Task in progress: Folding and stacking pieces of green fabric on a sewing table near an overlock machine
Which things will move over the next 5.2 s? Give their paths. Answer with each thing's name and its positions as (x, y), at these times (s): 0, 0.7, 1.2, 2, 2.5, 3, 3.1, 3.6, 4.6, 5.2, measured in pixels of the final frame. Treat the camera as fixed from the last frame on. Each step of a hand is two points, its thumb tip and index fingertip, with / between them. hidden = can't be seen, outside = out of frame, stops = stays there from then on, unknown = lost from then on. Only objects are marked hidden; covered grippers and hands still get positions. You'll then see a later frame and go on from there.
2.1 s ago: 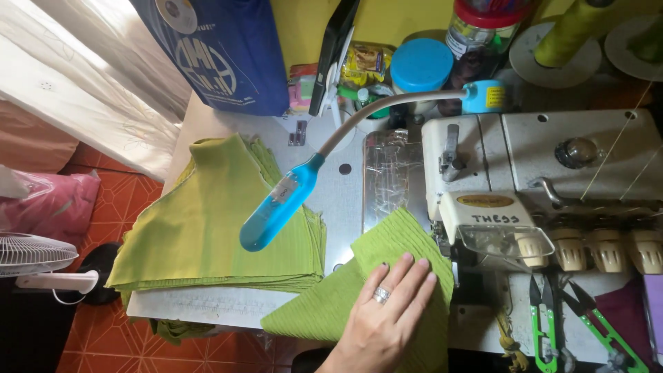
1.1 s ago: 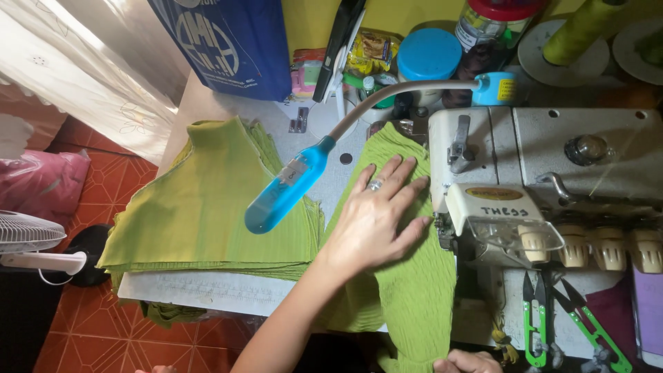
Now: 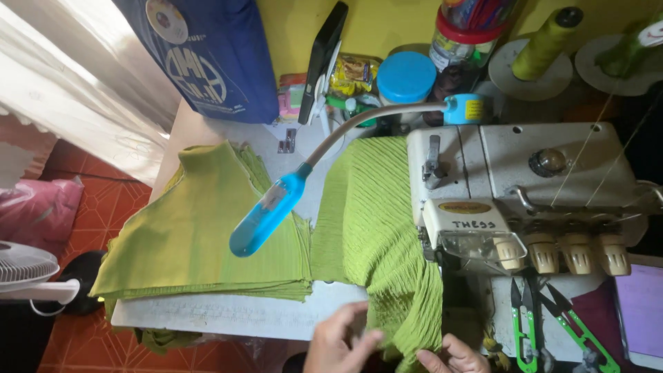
green fabric piece: (381, 233) (378, 244) (363, 211) (348, 215) (342, 239) (356, 232) (366, 245) (335, 235) (364, 270) (358, 261)
left hand: (369, 321)/(370, 320) (370, 255)/(352, 218) (408, 274)/(406, 228) (369, 197)/(362, 163) (396, 295)/(399, 256) (396, 278)/(404, 252) (396, 251)/(381, 227) (190, 174)/(192, 165) (409, 279)/(414, 277) (421, 299)/(419, 293)
right hand: (419, 357)/(420, 352) (422, 337)/(433, 315) (419, 310)/(425, 289) (369, 298)/(381, 273) (408, 331)/(410, 326) (435, 315)/(427, 310) (429, 312)/(424, 316) (416, 310)/(413, 308) (433, 321)/(438, 305) (420, 315)/(422, 298)

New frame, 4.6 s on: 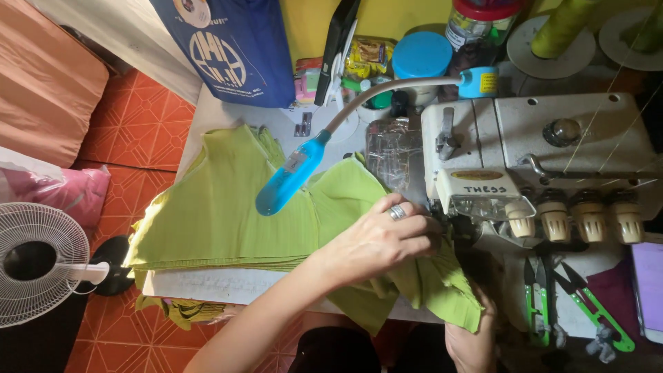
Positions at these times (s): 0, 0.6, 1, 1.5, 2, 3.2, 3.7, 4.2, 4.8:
green fabric piece: (378, 243) (372, 232) (381, 255) (383, 252) (380, 247) (376, 221) (360, 217) (362, 228) (345, 240)
green thread snips: (593, 308) (593, 308) (593, 308) (593, 308) (593, 308) (593, 308) (593, 308) (581, 301) (423, 241)
left hand: (421, 246)/(426, 245) (432, 260)/(431, 256) (439, 231)/(425, 222) (445, 232)/(428, 214) (423, 229)/(409, 217) (430, 261)/(418, 241) (419, 218)/(405, 195) (397, 171)/(370, 171) (359, 209)/(350, 213)
right hand: (445, 295)/(450, 279) (432, 286)/(435, 270) (482, 286)/(447, 275) (460, 285)/(440, 282) (418, 289)/(416, 297) (450, 276)/(439, 297) (479, 252)/(472, 282) (571, 319)/(588, 303) (429, 246)/(434, 233)

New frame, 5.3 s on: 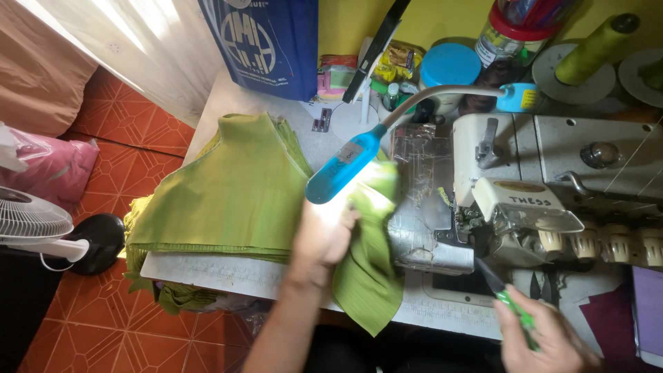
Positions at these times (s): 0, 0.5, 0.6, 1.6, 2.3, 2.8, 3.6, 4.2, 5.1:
green fabric piece: (368, 243) (297, 214) (294, 216) (400, 283) (422, 278) (419, 252) (425, 243) (404, 235) (412, 218)
green thread snips: (510, 300) (580, 311) (581, 310) (582, 320) stops
left hand: (338, 174)/(348, 180) (290, 266)/(305, 232) (323, 279)/(347, 244) (446, 242)/(458, 232) (468, 251)/(459, 201) (453, 184)/(446, 143) (395, 158)/(381, 141) (439, 284)/(443, 265) (453, 213)/(448, 169)
right hand: (501, 300)/(511, 284) (563, 310)/(599, 310) (559, 309)/(600, 307) (443, 345)/(441, 348) (458, 338)/(444, 331) (451, 340)/(476, 364) (461, 318)/(465, 297) (440, 331)/(444, 308) (454, 298)/(464, 280)

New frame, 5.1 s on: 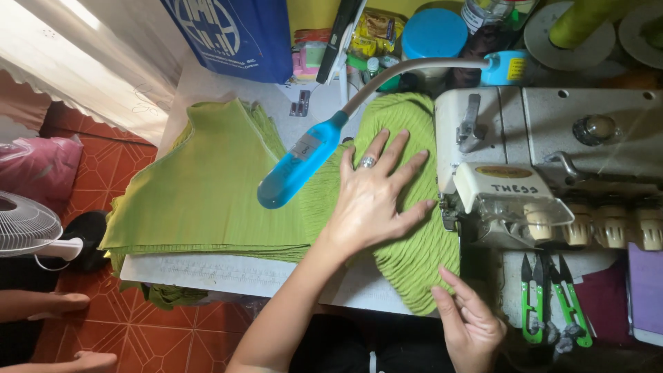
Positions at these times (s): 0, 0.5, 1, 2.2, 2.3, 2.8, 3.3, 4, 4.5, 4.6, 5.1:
green fabric piece: (388, 207) (391, 197) (380, 188) (395, 220) (394, 220) (365, 204) (382, 219) (390, 227) (393, 229) (392, 227) (382, 228)
left hand: (430, 202)/(424, 152) (419, 150)/(408, 105) (330, 133)/(330, 138) (421, 203)/(410, 181) (413, 204)/(402, 179) (202, 161)/(200, 156) (417, 231)/(413, 214) (436, 219)/(416, 221) (433, 217)/(413, 219) (433, 217)/(417, 216) (407, 215)/(410, 208)
right hand: (436, 289)/(446, 270) (430, 268)/(430, 252) (397, 260)/(407, 245) (441, 277)/(435, 261) (434, 278)/(427, 264) (430, 277)/(426, 263) (433, 281)/(429, 262) (461, 291)/(441, 265) (451, 283)/(442, 274) (443, 280)/(430, 272) (416, 286)/(408, 297)

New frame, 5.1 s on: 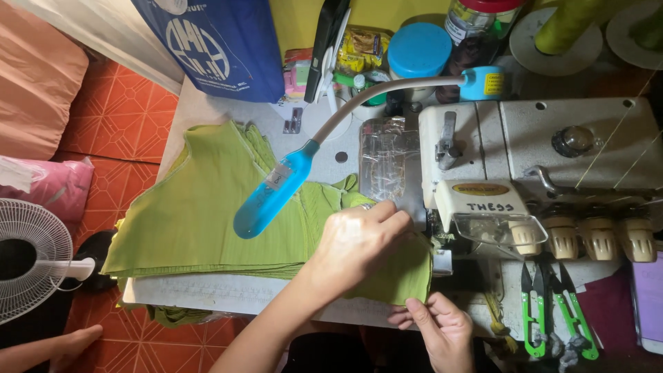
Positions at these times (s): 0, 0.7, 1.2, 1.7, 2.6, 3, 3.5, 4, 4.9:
green fabric piece: (373, 243) (373, 233) (379, 213) (369, 202) (366, 224) (372, 227) (378, 335) (457, 335) (172, 182)
green thread snips: (572, 309) (572, 309) (572, 309) (569, 303) (418, 245) (585, 312) (558, 300) stops
left hand: (395, 230)/(396, 224) (439, 298)/(451, 249) (427, 254)/(408, 228) (413, 208)/(404, 170) (359, 250)/(344, 206) (369, 278)/(372, 270) outside outside/(355, 351) outside
right hand: (410, 300)/(404, 311) (443, 312)/(432, 328) (447, 263)/(438, 285) (562, 318)/(584, 310) (419, 257)/(425, 244) (565, 319)/(593, 307) outside (545, 321)/(562, 326) (288, 266)/(257, 259)

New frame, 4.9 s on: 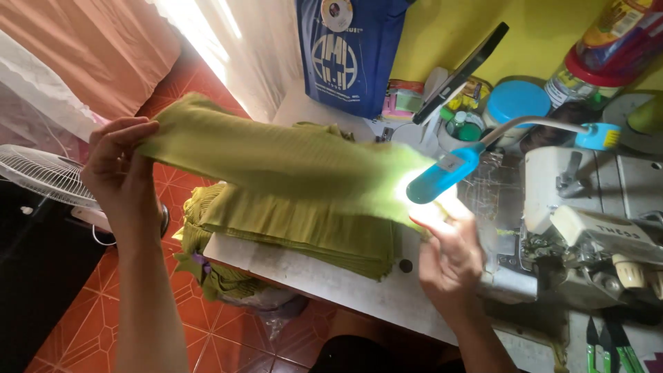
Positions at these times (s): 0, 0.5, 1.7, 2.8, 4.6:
green fabric piece: (285, 161) (299, 194) (285, 187) stops
green fabric piece: hidden hidden outside (509, 371) (482, 289)
left hand: (155, 141)/(153, 129) (206, 223)/(218, 202) outside (494, 336)/(496, 337) (491, 206)/(489, 206)
right hand: (434, 235)/(418, 220) (380, 257)/(368, 246) outside (538, 369)/outside unknown

